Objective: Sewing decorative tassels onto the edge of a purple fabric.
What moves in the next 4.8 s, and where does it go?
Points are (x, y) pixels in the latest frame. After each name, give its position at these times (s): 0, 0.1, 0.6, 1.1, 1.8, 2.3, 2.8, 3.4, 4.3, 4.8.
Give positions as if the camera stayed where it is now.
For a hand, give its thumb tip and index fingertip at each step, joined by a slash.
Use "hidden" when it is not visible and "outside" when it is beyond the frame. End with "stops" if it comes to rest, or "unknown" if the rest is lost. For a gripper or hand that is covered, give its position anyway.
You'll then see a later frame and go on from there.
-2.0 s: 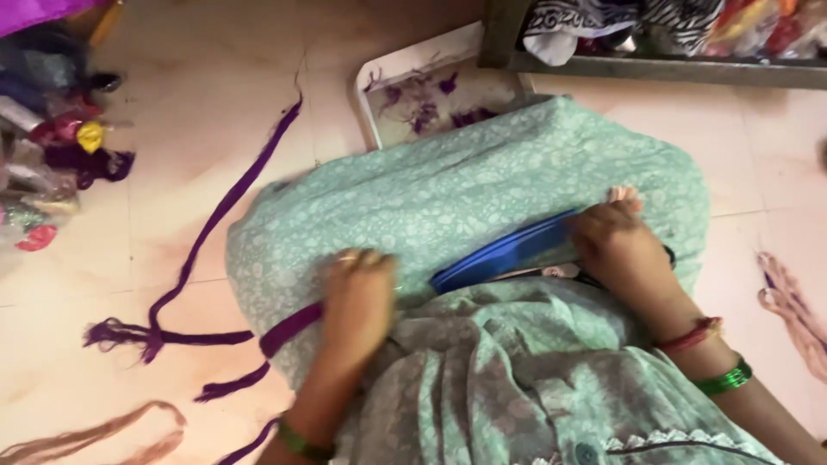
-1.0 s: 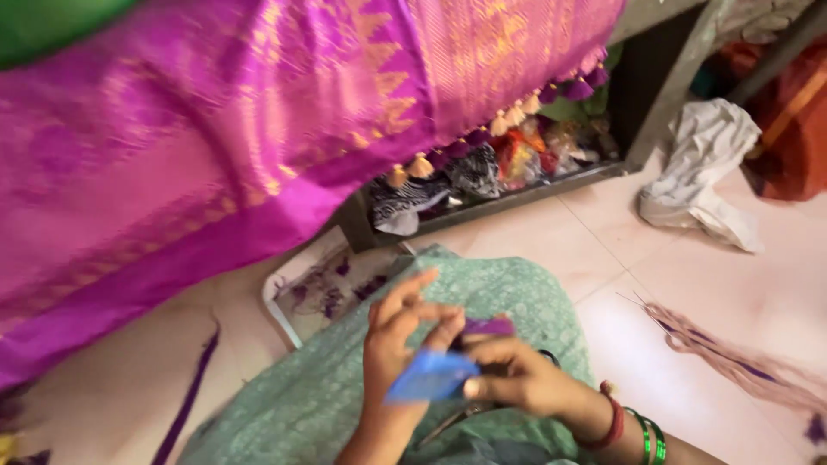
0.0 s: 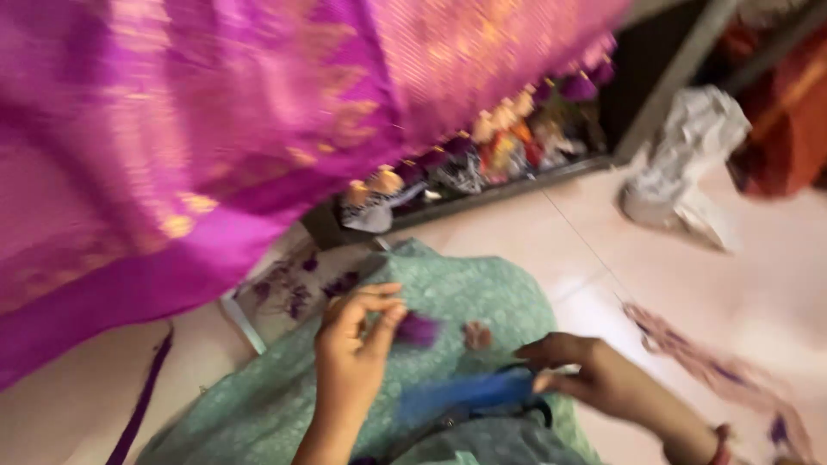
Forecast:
blue comb: (468, 393) (400, 438) stops
purple tassel thread bundle: (413, 329) (410, 329) (391, 329) (338, 305) (320, 312) (313, 302) (301, 320) (255, 356) (209, 364) (230, 360)
sewing needle: hidden hidden (395, 235) hidden hidden hidden hidden (329, 203) (328, 200) (346, 172)
purple and gold saree: (284, 129) (284, 129) (176, 144) (159, 154) (149, 147) (149, 141) (135, 143) (155, 123) (120, 147) (51, 118)
left hand: (400, 306)/(393, 307) (425, 326)/(413, 325) (301, 213)/(335, 206) (321, 247)/(327, 236) (330, 240)/(331, 227) (302, 252)/(302, 240) (305, 257)/(307, 245) (313, 235)/(325, 228) (284, 234)/(306, 226) (293, 224)/(328, 225)
right hand: (544, 377)/(531, 354) (484, 375)/(470, 342) (405, 257)/(397, 251) (370, 242)/(373, 251) (380, 229)/(377, 239) (352, 250)/(342, 251) (351, 250)/(341, 247) (314, 208)/(314, 186) (329, 185)/(338, 184) (348, 160)/(349, 164)

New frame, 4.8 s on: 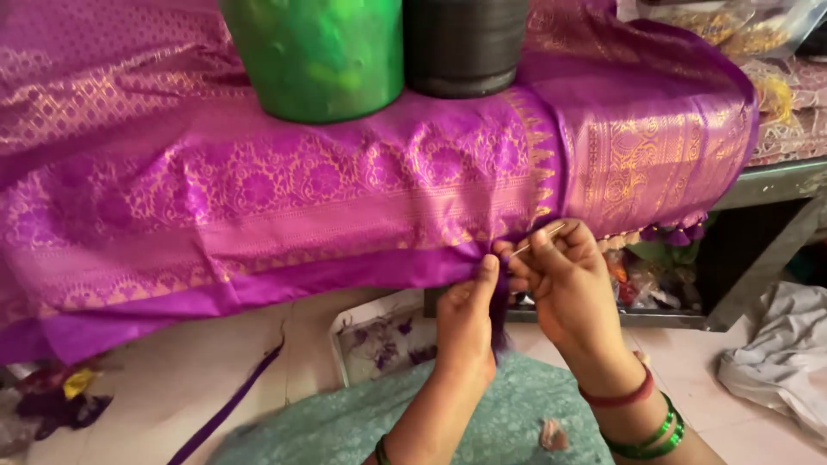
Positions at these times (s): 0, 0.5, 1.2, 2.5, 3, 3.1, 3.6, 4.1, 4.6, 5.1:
blue comb: outside outside outside outside outside outside outside (495, 429) (595, 277) (574, 309)
purple tassel thread bundle: (499, 304) (541, 226) (490, 316) (493, 299) (481, 302) (489, 302) (484, 301) (503, 305) (499, 317) (493, 306)
sewing needle: (538, 239) (644, 165) hidden hidden hidden hidden hidden hidden hidden hidden
purple and gold saree: (407, 174) (409, 180) (416, 189) (433, 193) (431, 187) (450, 187) (427, 212) (444, 181) (438, 174) (439, 184)
left hand: (493, 261)/(512, 268) (483, 259)/(486, 257) (483, 291)/(498, 297) (494, 262)/(489, 255) (491, 261)/(483, 251) (499, 265)/(486, 249) (494, 261)/(506, 271) (502, 263)/(513, 274) stops
right hand: (541, 232)/(541, 235) (653, 154)/(671, 153) (546, 363)/(513, 368) unknown

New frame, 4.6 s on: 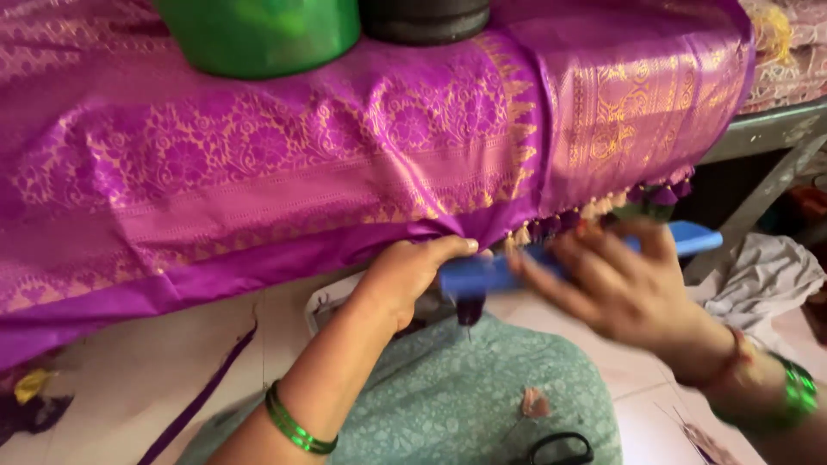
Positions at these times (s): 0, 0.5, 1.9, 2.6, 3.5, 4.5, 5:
blue comb: (575, 260) (548, 297) (503, 457) stops
purple tassel thread bundle: (470, 302) (463, 290) (465, 261) (460, 283) (469, 277) (476, 289) (485, 298)
purple and gold saree: (394, 142) (396, 155) (383, 136) (378, 136) (379, 132) (388, 143) (386, 144)
left hand: (469, 246)/(481, 255) (468, 247)/(482, 259) (461, 213)/(465, 199) (459, 233)/(466, 253) (467, 237)/(478, 238) (470, 242)/(482, 246) (470, 247)/(483, 251)
right hand: (532, 300)/(516, 280) (519, 309)/(491, 308) (467, 249)/(459, 254) (470, 241)/(453, 257) outside (711, 267)/(686, 265) (498, 330)/(478, 272)

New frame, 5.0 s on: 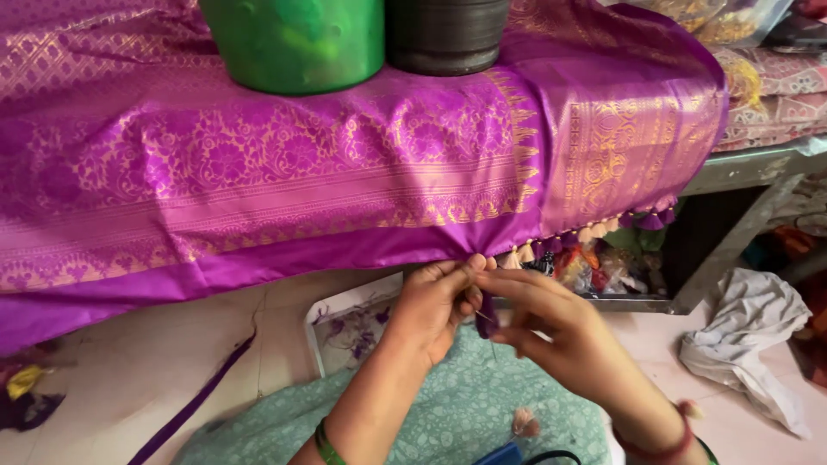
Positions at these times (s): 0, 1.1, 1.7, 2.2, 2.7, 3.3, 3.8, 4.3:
purple tassel thread bundle: (486, 310) (468, 304) (441, 285) (446, 292) (454, 292) (450, 312) (455, 280) hidden
thin gold thread: (487, 323) (500, 273) (478, 253) (460, 236) hidden hidden hidden hidden
left hand: (473, 261)/(485, 266) (483, 270)/(485, 277) (462, 270)/(464, 274) (464, 271)/(464, 269) (467, 273)/(466, 271) (466, 273)/(466, 275) (468, 272)/(460, 266) (466, 265)/(463, 253)
right hand: (499, 339)/(482, 283) (521, 273)/(516, 261) (444, 261)/(442, 257) (476, 240)/(473, 228) (500, 281)/(492, 276) (475, 279)/(467, 255) (472, 262)/(455, 251) (465, 250)/(466, 243)

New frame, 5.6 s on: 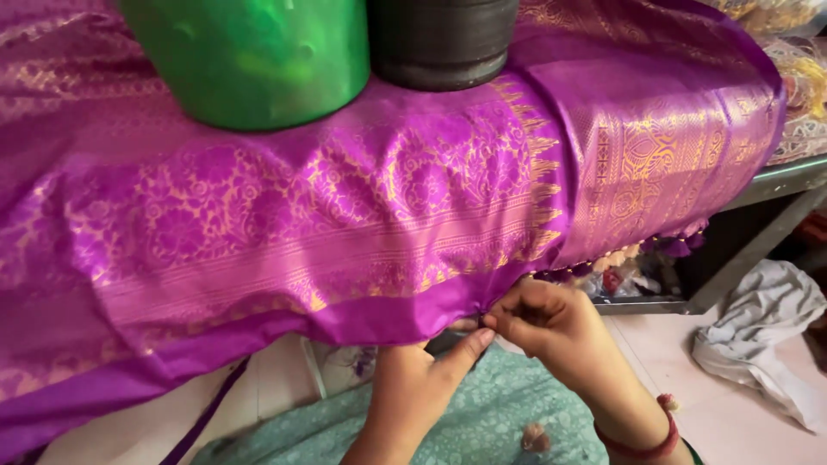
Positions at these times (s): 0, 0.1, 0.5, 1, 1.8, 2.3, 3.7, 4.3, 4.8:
purple tassel thread bundle: hidden (477, 347) (468, 328) (463, 346) (474, 317) hidden (509, 343) (485, 327) (471, 329)
thin gold thread: (481, 319) (481, 315) (463, 314) (479, 315) (474, 316) (484, 324) (487, 327) (483, 321) (475, 323)
left hand: (484, 336)/(475, 321) (478, 335)/(470, 317) (433, 319)/(440, 313) (433, 316)/(462, 316) (472, 332)/(470, 326) (482, 330)/(482, 316) (486, 339)/(479, 332) (492, 371)/(481, 359) (459, 326)/(464, 305)
right hand: (493, 320)/(495, 321) (491, 320)/(496, 321) (490, 316)/(494, 317) (490, 314)/(487, 310) (485, 314)/(485, 304) (513, 338)/(505, 323) (509, 324)/(507, 316) (500, 325)/(499, 319) (502, 324)/(503, 314)

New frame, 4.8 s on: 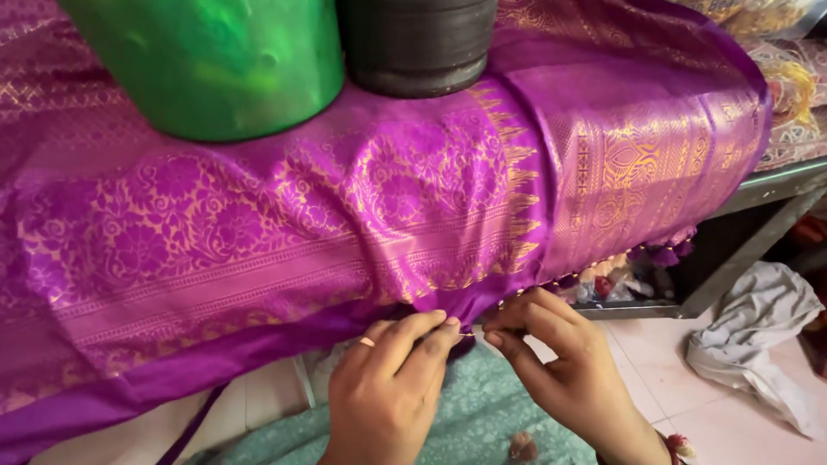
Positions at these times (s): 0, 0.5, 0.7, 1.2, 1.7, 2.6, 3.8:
purple tassel thread bundle: (461, 346) (465, 370) (462, 344) (488, 380) (464, 355) (454, 321) (454, 321)
thin gold thread: (469, 335) (468, 331) (471, 329) (494, 334) (464, 322) (491, 327) (471, 317)
left hand: (449, 341)/(454, 320) (452, 337)/(446, 336) (447, 327)/(443, 327) (495, 351)/(496, 335) (464, 339)/(463, 339) (478, 335)/(469, 333) outside/(588, 452)
right hand: (496, 338)/(496, 327) (508, 339)/(477, 326) (511, 341)/(484, 330) (521, 360)/(521, 340) (481, 340)/(485, 325) (528, 332)/(525, 325) (464, 332)/(466, 311)

